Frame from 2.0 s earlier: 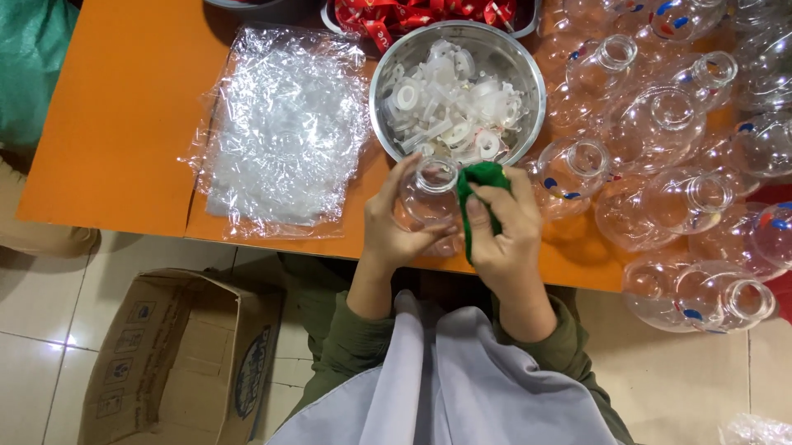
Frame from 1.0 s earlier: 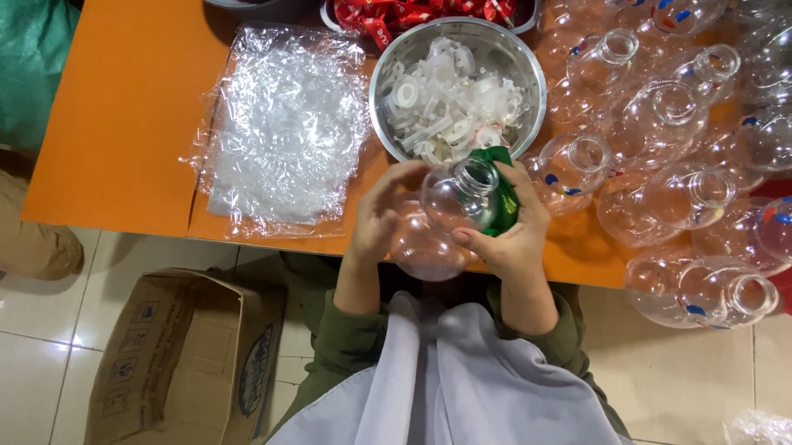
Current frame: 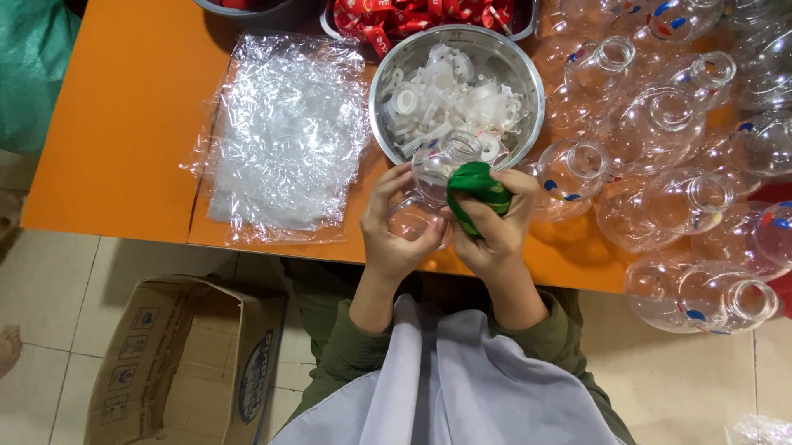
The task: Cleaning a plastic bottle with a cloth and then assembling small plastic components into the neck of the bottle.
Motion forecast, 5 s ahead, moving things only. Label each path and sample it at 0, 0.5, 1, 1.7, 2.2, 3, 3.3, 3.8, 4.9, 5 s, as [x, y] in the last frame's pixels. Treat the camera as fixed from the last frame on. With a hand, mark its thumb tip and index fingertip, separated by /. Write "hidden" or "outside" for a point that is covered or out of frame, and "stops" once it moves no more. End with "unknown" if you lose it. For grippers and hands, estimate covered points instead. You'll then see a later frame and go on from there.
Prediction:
green cloth: [476, 193] [465, 181] [471, 199] [490, 178] [498, 182] [468, 187] [465, 180] [485, 181] [468, 217] [466, 211]
left hand: [447, 220]/[412, 173] [445, 215]/[424, 175] [429, 204]/[405, 168] [445, 213]/[416, 178] [451, 212]/[415, 174] [443, 205]/[407, 173] [445, 206]/[409, 172] [442, 226]/[407, 185] [393, 200]/[402, 172] [390, 197]/[398, 172]
right hand: [445, 205]/[456, 199] [433, 193]/[440, 185] [453, 213]/[454, 212] [468, 186]/[469, 182] [477, 185]/[502, 167] [457, 210]/[455, 208] [452, 189]/[443, 190] [486, 179]/[497, 143] [481, 179]/[466, 209] [468, 188]/[458, 201]

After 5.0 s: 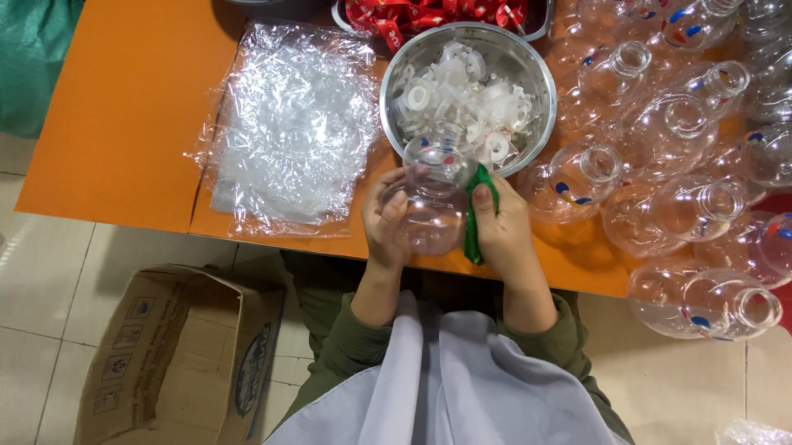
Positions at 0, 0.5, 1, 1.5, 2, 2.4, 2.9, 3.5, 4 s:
clear gourd-shaped plastic bottle: [434, 194] [441, 210] [442, 223] [444, 230] [443, 213] [443, 216] [441, 212] [451, 226] [439, 208]
green cloth: [478, 210] [494, 220] [494, 226] [492, 211] [486, 227] [496, 220] [490, 222] [499, 218] [478, 236]
left hand: [403, 194]/[410, 169] [407, 222]/[414, 182] [436, 233]/[436, 175] [439, 236]/[434, 181] [456, 231]/[422, 169] [460, 240]/[427, 167] [465, 232]/[417, 166] [466, 253]/[431, 176] [468, 226]/[413, 170]
right hand: [482, 188]/[469, 201] [498, 225]/[478, 203] [478, 205]/[476, 201] [491, 220]/[486, 222] [478, 222]/[478, 224] [491, 204]/[481, 205] [485, 210]/[480, 209] [494, 204]/[486, 203] [468, 239]/[469, 239]

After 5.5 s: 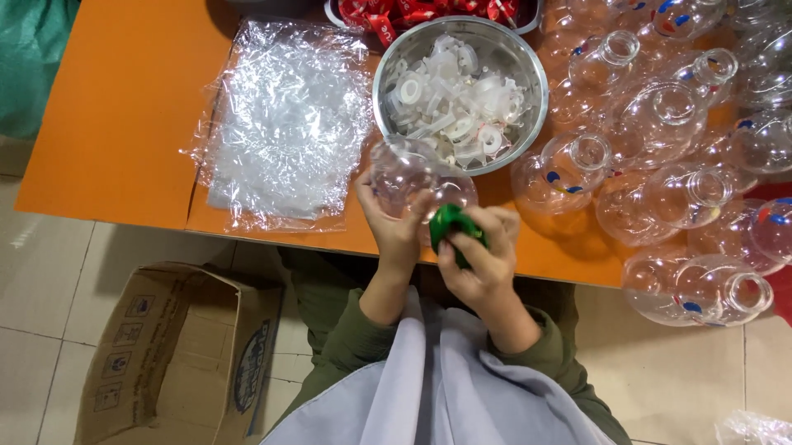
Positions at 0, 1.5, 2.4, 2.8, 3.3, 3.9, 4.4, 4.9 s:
clear gourd-shaped plastic bottle: [421, 189] [442, 210] [417, 199] [418, 202] [422, 201] [407, 185] [400, 202] [371, 203]
green cloth: [454, 230] [510, 239] [472, 234] [479, 227] [486, 226] [443, 266] [501, 240] [473, 203]
left hand: [435, 193]/[384, 164] [436, 249]/[421, 182] [427, 221]/[406, 163] [421, 225]/[424, 170] [416, 231]/[415, 169] [426, 213]/[374, 159] [400, 223]/[362, 177] [382, 223]/[333, 184]
right hand: [443, 237]/[447, 239] [517, 235]/[509, 238] [470, 241]/[474, 228] [484, 227]/[482, 208] [483, 217]/[483, 212] [450, 240]/[450, 248] [488, 238]/[509, 237] [439, 205]/[452, 199]

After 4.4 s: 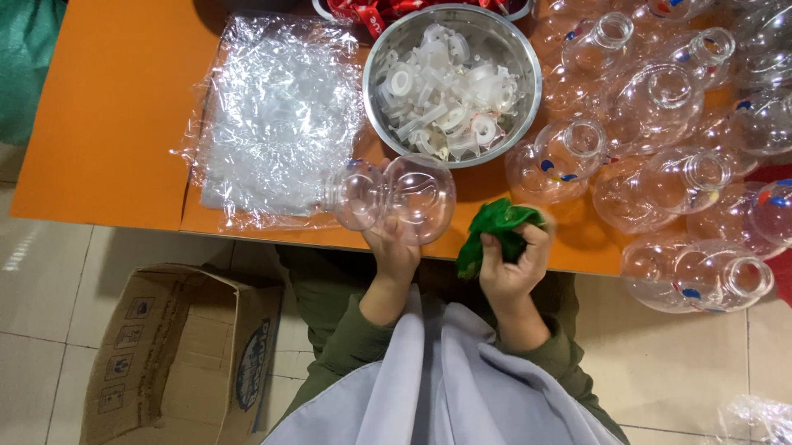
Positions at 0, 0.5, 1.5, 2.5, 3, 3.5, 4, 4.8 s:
clear gourd-shaped plastic bottle: [392, 197] [363, 199] [362, 162] [368, 174] stops
green cloth: [495, 232] [468, 196] [431, 209] [465, 204] [466, 208] [459, 205] stops
left hand: [393, 219]/[353, 173] [375, 218]/[324, 181] [392, 187]/[325, 139] [397, 195]/[331, 147] [400, 200]/[344, 145] [399, 210]/[330, 143] [458, 189]/[464, 162] [460, 158]/[429, 119]
right hand: [482, 231]/[504, 229] [433, 199]/[447, 192] [443, 116]/[443, 110] [452, 222]/[423, 199] [461, 237]/[444, 213] [436, 226]/[430, 194] [446, 130]/[453, 115] [455, 148]/[468, 122]

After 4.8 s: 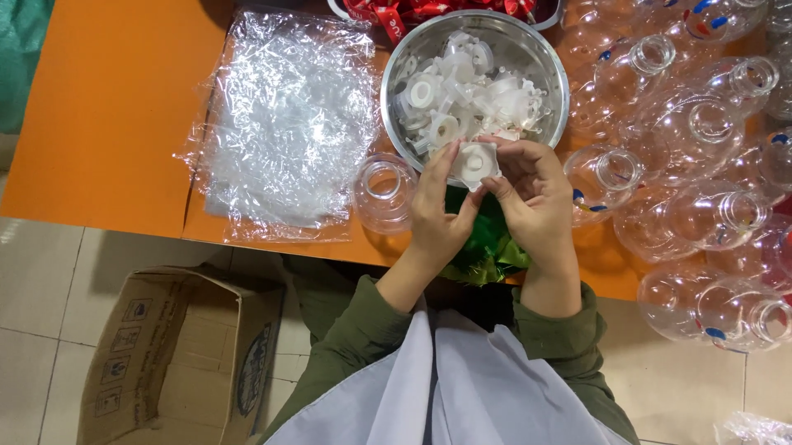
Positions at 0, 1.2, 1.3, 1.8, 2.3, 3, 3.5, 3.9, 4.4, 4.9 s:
translucent white plastic cap: [474, 164] [460, 209] [461, 208] [455, 194] [464, 196] [474, 196] [478, 205] [475, 202] [487, 204] [487, 204]
small cream plastic plug: hidden hidden hidden [469, 149] [511, 171] [517, 176] [525, 184] [522, 189] [496, 204] [488, 206]
left hand: [485, 184]/[455, 143] [471, 223]/[457, 212] [472, 222]/[458, 211] [457, 210]/[447, 205] [441, 194]/[467, 191] [467, 214]/[465, 176] [503, 226]/[455, 192] [502, 216]/[462, 195] [490, 211]/[474, 183] [484, 211]/[481, 181]
right hand: [482, 176]/[499, 150] [464, 173]/[469, 167] [464, 169]/[468, 165] [464, 150]/[470, 149] [505, 185]/[517, 182] [513, 184]/[532, 161] [519, 191]/[542, 161] [524, 193]/[539, 178] [489, 210]/[500, 217] [487, 208]/[494, 205]

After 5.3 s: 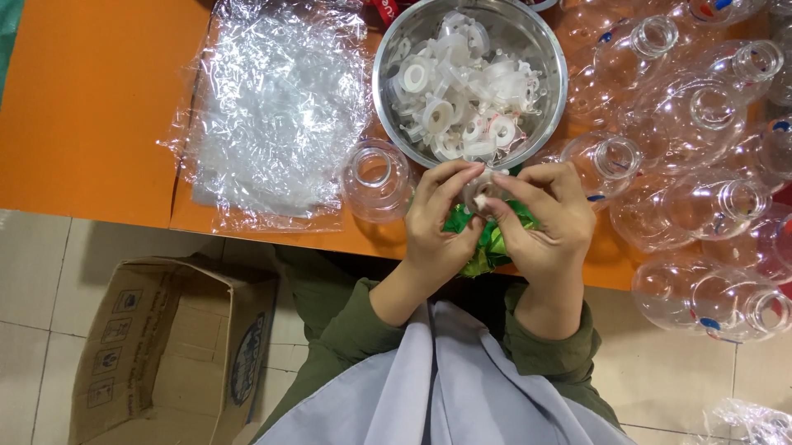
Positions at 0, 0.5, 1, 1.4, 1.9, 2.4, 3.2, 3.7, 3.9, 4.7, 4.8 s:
translucent white plastic cap: [484, 192] [484, 187] [479, 181] [479, 174] [478, 171] [484, 171] [499, 164] [496, 175] stops
small cream plastic plug: [481, 200] [481, 196] hidden hidden hidden hidden [495, 167] [496, 183] [497, 179] [497, 174] [498, 181]
left hand: [477, 199]/[477, 166] [479, 224]/[477, 177] [474, 186]/[471, 155] [476, 182]/[471, 146] [473, 176]/[472, 144] [477, 176]/[480, 146] [491, 178]/[475, 136] [478, 179]/[484, 142] [479, 177]/[485, 140] [488, 174]/[486, 154] [485, 175]/[485, 155]
right hand: [484, 189]/[496, 178] [486, 194]/[520, 180] [477, 186]/[495, 159] [479, 176]/[491, 151] [480, 170]/[487, 147] [483, 167]/[485, 148] [504, 174]/[514, 142] [495, 176]/[495, 152] [498, 172]/[495, 152] [493, 174]/[498, 148] [492, 177]/[498, 151]

